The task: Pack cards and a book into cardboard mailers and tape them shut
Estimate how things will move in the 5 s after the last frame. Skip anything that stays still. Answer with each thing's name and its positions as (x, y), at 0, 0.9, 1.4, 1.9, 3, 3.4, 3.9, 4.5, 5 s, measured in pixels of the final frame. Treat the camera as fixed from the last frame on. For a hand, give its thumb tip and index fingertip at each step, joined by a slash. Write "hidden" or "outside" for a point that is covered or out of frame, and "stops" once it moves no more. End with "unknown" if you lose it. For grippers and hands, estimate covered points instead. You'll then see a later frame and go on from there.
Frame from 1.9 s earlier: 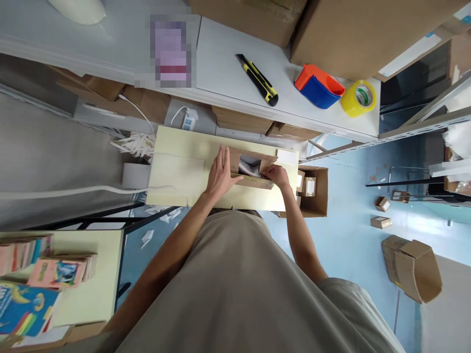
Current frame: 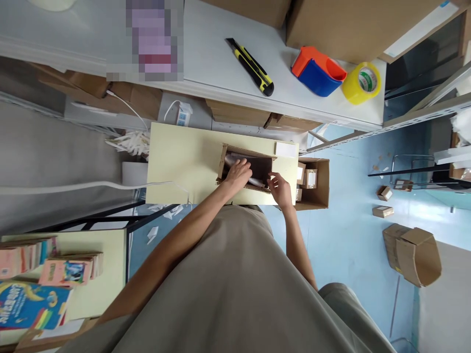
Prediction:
orange and blue tape dispenser: (319, 72) (319, 72) (319, 72) (319, 72) (319, 72) (319, 72) (317, 72) (297, 108) (235, 161)
dark plastic-wrapped item: (252, 169) (246, 172) (242, 174) (242, 174) hidden hidden hidden hidden hidden
right hand: (268, 180)/(267, 175) (259, 185)/(258, 172) (259, 180)/(260, 170) (258, 177)/(263, 163) (260, 170)/(265, 176) (261, 172)/(265, 179) (314, 89)/(327, 72) (294, 129)/(295, 118) (221, 179)/(231, 170)

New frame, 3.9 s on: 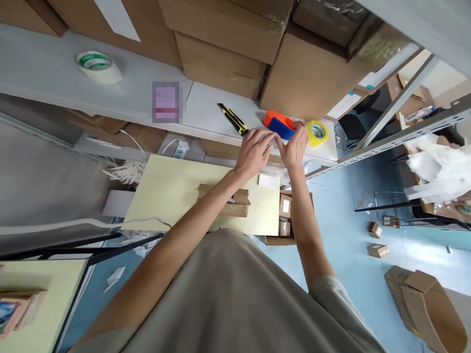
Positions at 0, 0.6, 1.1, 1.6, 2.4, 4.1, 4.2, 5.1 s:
small brown cardboard box: (227, 200) (227, 200) (227, 200) (227, 200) (227, 200) (216, 203) (217, 203) (228, 202)
orange and blue tape dispenser: (280, 125) (267, 147) (214, 185) (195, 206) (205, 221) (200, 199) (200, 198) (233, 201)
left hand: (270, 146)/(277, 138) (230, 183)/(233, 175) (196, 203)/(200, 203) (148, 196)/(166, 193) (160, 192)/(167, 198) (207, 207)/(207, 188) unknown
right hand: (276, 135)/(286, 125) (261, 160)/(264, 154) (196, 197)/(208, 192) (171, 218)/(192, 208) (185, 223)/(206, 227) (181, 199)/(201, 202) (179, 199)/(200, 200) (221, 205)/(238, 203)

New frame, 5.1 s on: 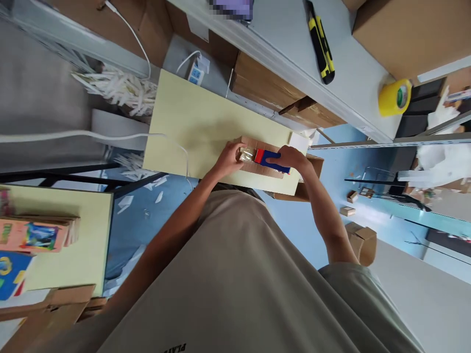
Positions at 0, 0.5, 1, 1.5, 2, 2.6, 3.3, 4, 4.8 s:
small brown cardboard box: (259, 158) (252, 156) (252, 156) (252, 156) (257, 158) (254, 158) (257, 161) (257, 161) (280, 166)
orange and blue tape dispenser: (271, 160) (268, 163) (279, 165) (288, 167) (298, 172) (300, 174) (297, 172) (286, 170) (315, 149)
left hand: (243, 159)/(246, 148) (242, 148)/(237, 145) (242, 147)/(235, 145) (235, 148)/(231, 144) (280, 174)/(285, 162) (274, 172)/(278, 164) (277, 173)/(281, 163) (276, 172)/(282, 158) (323, 158)/(331, 145)
right hand: (263, 162)/(278, 163) (273, 164)/(279, 160) unknown

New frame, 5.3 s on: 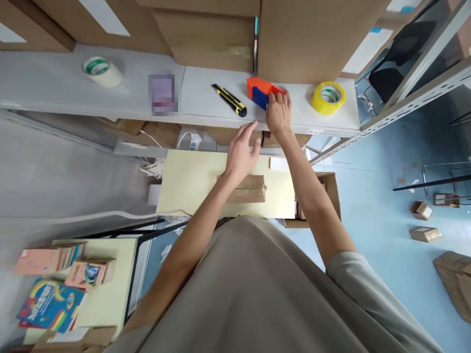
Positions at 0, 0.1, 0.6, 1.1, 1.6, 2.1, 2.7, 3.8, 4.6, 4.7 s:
small brown cardboard box: (244, 189) (244, 189) (240, 185) (237, 185) (229, 173) (231, 183) stops
orange and blue tape dispenser: (265, 94) (267, 92) (270, 97) (273, 101) (276, 105) stops
left hand: (258, 138)/(258, 121) (238, 157)/(233, 145) (226, 190)/(222, 190) (222, 187)/(220, 190) (212, 186)/(211, 185) (210, 202)/(211, 200) (208, 189)/(207, 179) (274, 166)/(269, 164) unknown
right hand: (271, 94)/(269, 88) (276, 110)/(276, 96) (265, 187)/(265, 184) (263, 184)/(263, 183) (254, 185)/(254, 185) (252, 202)/(253, 202) (260, 197)/(257, 195) (286, 165)/(285, 166) (291, 161)/(287, 167) (290, 160)/(287, 163)

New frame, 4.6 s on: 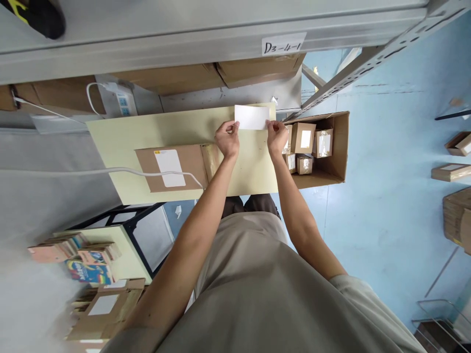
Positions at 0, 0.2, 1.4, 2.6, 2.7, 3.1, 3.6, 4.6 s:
white label with yellow corner: (252, 118) (253, 118) (283, 119) (241, 183) (231, 187) (162, 205) (77, 218) (45, 223)
right hand: (270, 115)/(267, 124) (267, 114)/(265, 118) (296, 116)/(291, 128) (262, 173)/(266, 185) (251, 176)/(256, 187) (182, 193)/(202, 200) (103, 206)/(136, 212) (50, 217)/(103, 218)

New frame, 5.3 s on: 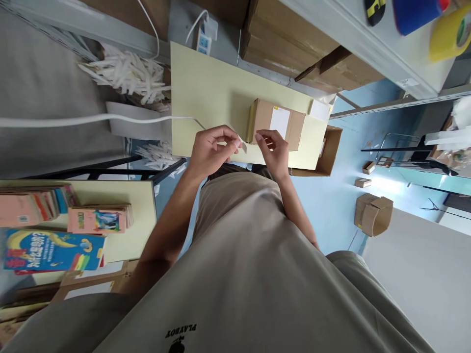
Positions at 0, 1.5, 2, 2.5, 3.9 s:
white label with yellow corner: (241, 140) (262, 131) (281, 128) (276, 124) (280, 122)
left hand: (245, 141)/(236, 144) (138, 59)/(91, 41) (281, 123)/(266, 127) (271, 115)/(262, 123) (269, 134)/(266, 136)
right hand: (252, 132)/(256, 137) (277, 132)/(273, 141) (279, 139)/(274, 144) (282, 136)/(277, 145) (287, 119)/(286, 123)

